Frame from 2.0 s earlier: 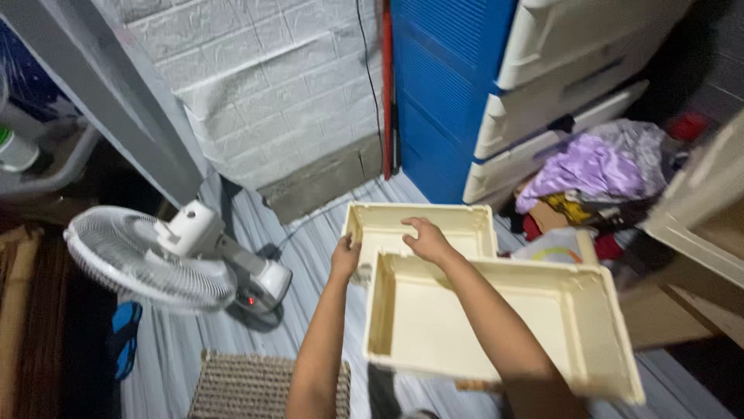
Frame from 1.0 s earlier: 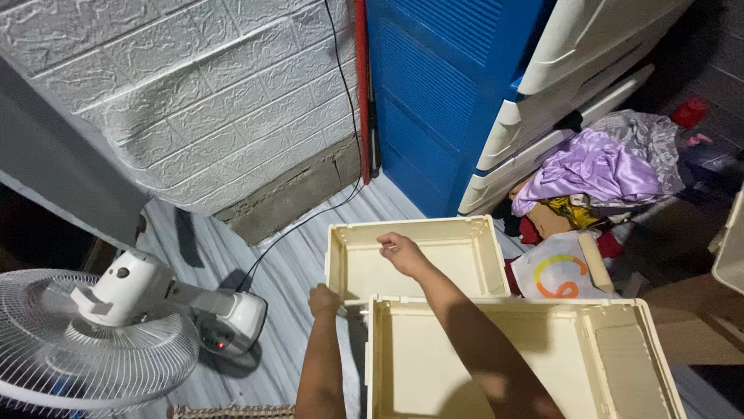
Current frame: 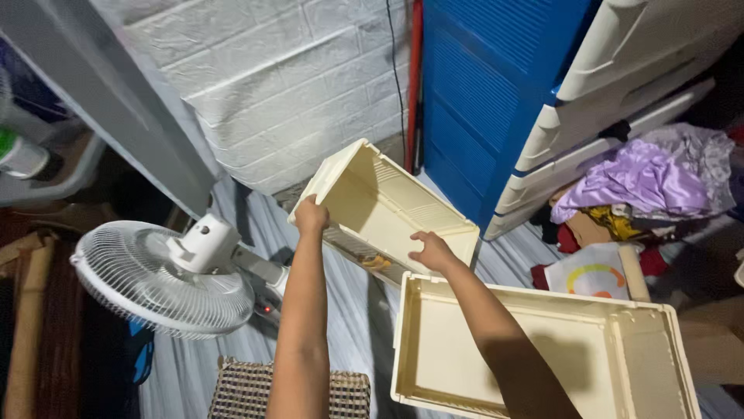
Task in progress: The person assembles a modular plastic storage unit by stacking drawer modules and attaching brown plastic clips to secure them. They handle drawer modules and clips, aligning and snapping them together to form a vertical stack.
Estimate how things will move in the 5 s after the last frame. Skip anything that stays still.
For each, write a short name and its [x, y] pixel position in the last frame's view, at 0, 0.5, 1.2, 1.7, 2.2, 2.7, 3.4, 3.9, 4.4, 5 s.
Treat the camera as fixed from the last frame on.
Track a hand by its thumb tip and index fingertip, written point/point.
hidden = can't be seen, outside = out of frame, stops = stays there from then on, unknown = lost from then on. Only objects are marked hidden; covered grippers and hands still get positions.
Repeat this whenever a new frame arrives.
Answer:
cream plastic storage module with gold handles: [386, 215] [402, 190] [433, 225] outside outside outside [531, 342] [533, 339] outside [513, 381]
left hand: [321, 209]/[318, 196] [305, 159]/[303, 140] [254, 181]/[250, 126] [293, 278]/[300, 225] [347, 361]/[349, 315] [351, 358]/[353, 318] [372, 282]/[381, 274] [356, 284]/[366, 273] outside outside
right hand: [408, 256]/[411, 237] [408, 251]/[410, 240] [480, 234]/[472, 216] [570, 369]/[577, 356] outside outside outside/[734, 333] [702, 344]/[676, 313] outside/[735, 376] [738, 396]/[714, 363]

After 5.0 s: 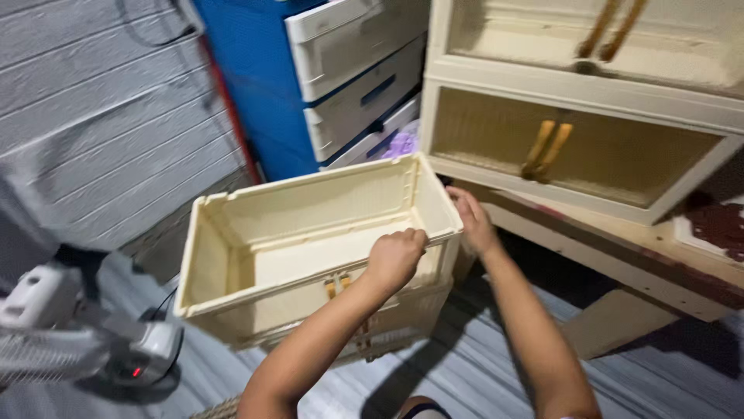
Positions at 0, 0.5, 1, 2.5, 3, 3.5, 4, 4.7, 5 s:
cream plastic storage module with gold handles: [320, 250] [311, 242] [293, 231] [310, 219] [312, 210] [321, 217] stops
cream plastic storage module with gold handles: [593, 41] [593, 41] [593, 41] [593, 41] [593, 41] [593, 41] [593, 41] [672, 41] [663, 43]
left hand: [425, 251]/[417, 244] [413, 248]/[407, 240] [386, 229]/[379, 220] [382, 229]/[375, 220] [382, 217]/[373, 208] [398, 218]/[393, 171] [447, 166]/[430, 110] [468, 94]/[431, 57] [465, 102]/[444, 72]
right hand: [461, 203]/[450, 195] [423, 241]/[422, 231] [408, 224]/[400, 227] [430, 223]/[411, 231] [429, 215]/[412, 223] [448, 178]/[449, 162] [545, 137]/[567, 107] [680, 33]/outside [670, 44]/[733, 15]

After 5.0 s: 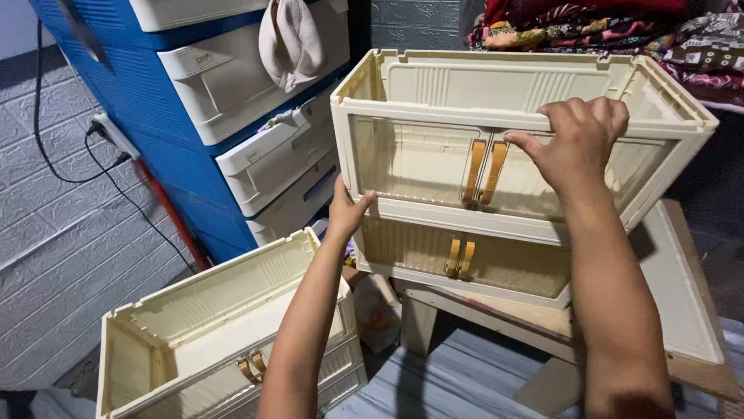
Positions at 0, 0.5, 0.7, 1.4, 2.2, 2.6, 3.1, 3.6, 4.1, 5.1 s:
cream plastic storage module with gold handles: [511, 140] [505, 142] [507, 146] [413, 137] [200, 217] [202, 246] [215, 257] [211, 258] [229, 253] [234, 263]
left hand: [372, 195]/[351, 170] [364, 186]/[345, 166] [364, 184]/[345, 164] [259, 215]/[227, 199] [58, 348]/[24, 352] [70, 364]/[43, 370] [105, 373]/[79, 381] [103, 376]/[77, 382] [112, 367]/[87, 374] [268, 320]/[224, 301]
right hand: [509, 145]/[547, 122] [503, 145]/[539, 121] [503, 143]/[539, 119] [415, 152]/[446, 116] [160, 247]/[183, 207] [178, 268]/[201, 233] [207, 285]/[224, 254] [317, 248]/[340, 217] [357, 259]/[360, 257] [389, 249]/[388, 237]

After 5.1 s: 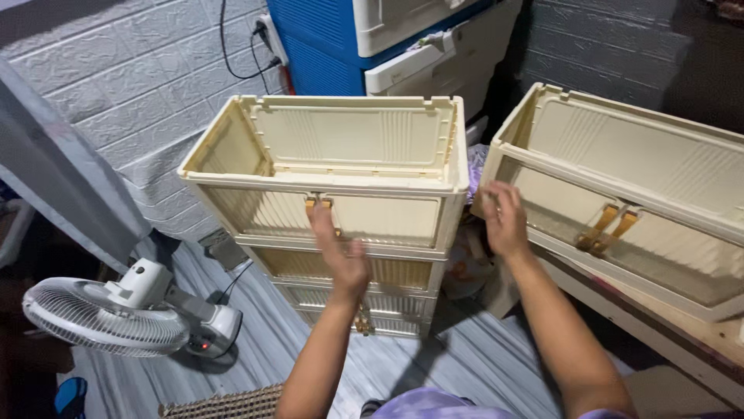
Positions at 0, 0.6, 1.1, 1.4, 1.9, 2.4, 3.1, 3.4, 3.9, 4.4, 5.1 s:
cream plastic storage module with gold handles: [622, 192] [641, 194] [649, 191] [642, 189] [654, 190] [646, 190] [704, 206] [732, 220] [720, 231] [729, 230] [725, 240]
left hand: [358, 238]/[324, 212] [524, 222]/[535, 183] [593, 235]/[622, 195] [630, 234]/[617, 200] [625, 225]/[617, 198] [617, 232]/[608, 200] outside outside outside outside [734, 303]/[731, 270]
right hand: [485, 201]/[486, 189] [586, 196]/[605, 178] [660, 222]/[679, 209] outside outside outside [737, 311]/[740, 307] outside outside outside outside

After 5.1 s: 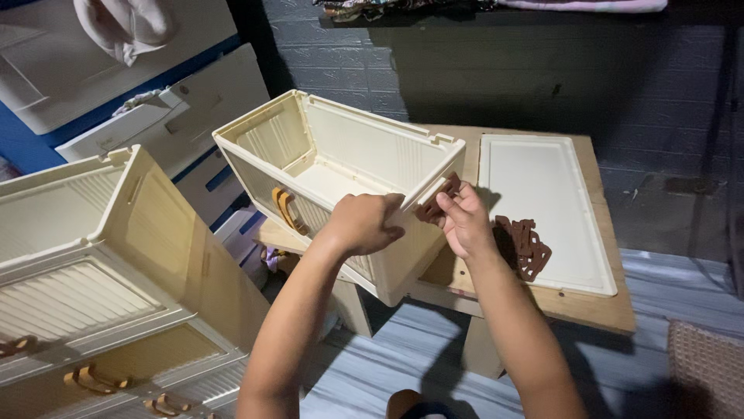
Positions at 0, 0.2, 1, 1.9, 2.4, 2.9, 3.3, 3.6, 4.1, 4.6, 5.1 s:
brown plastic clip: [438, 198] [440, 197] [438, 201] [434, 201] [434, 202] [436, 199] [435, 199] [436, 190] [442, 184] [470, 150] [472, 149]
brown plastic clip: hidden hidden hidden hidden hidden hidden hidden hidden [504, 236] [510, 190] [366, 171]
left hand: [400, 233]/[397, 207] [398, 235]/[397, 205] [396, 237]/[393, 213] [421, 226]/[400, 207] [420, 220]/[402, 203] [422, 217]/[404, 202] [420, 216]/[405, 202] [424, 209]/[414, 176] [360, 219]/[360, 194] [419, 194]/[421, 163] [351, 183]/[348, 163]
right hand: [442, 194]/[441, 182] [441, 192]/[441, 182] [445, 193]/[453, 177] [451, 175]/[443, 175] [451, 181]/[438, 177] [453, 177]/[445, 177] [450, 174]/[442, 175] [469, 192]/[466, 196] [495, 233]/[497, 221] [503, 185]/[507, 181] [381, 165]/[393, 158]

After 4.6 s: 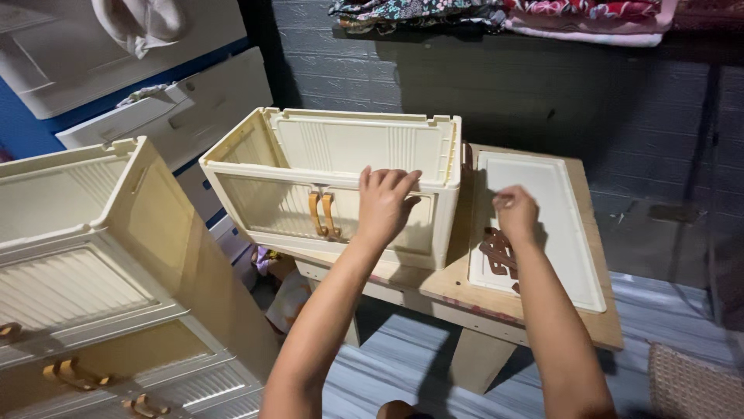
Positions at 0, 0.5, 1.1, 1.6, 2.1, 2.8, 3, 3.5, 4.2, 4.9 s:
cream plastic storage module with gold handles: [339, 180] [339, 179] [356, 184] [356, 190] [351, 189] [374, 185] [374, 185] [378, 182] [379, 182] [372, 182]
brown plastic clip: [502, 201] [367, 176] [266, 193] [221, 229] [223, 246] [296, 256] [282, 231] [280, 208] stops
left hand: [418, 201]/[421, 171] [352, 188]/[350, 168] [259, 198]/[252, 190] [206, 223]/[206, 213] [208, 241]/[215, 238] [281, 247]/[287, 235] [262, 226]/[264, 220] [265, 200]/[265, 197] [269, 198]/[270, 199] [280, 216]/[273, 202]
right hand: [495, 197]/[499, 193] [383, 171]/[395, 165] [296, 180]/[303, 163] [294, 188]/[310, 179] [293, 191]/[314, 182] [371, 143]/[389, 156] [309, 174]/[324, 174] [270, 186]/[280, 187] [275, 191]/[281, 188] [271, 196]/[278, 191]

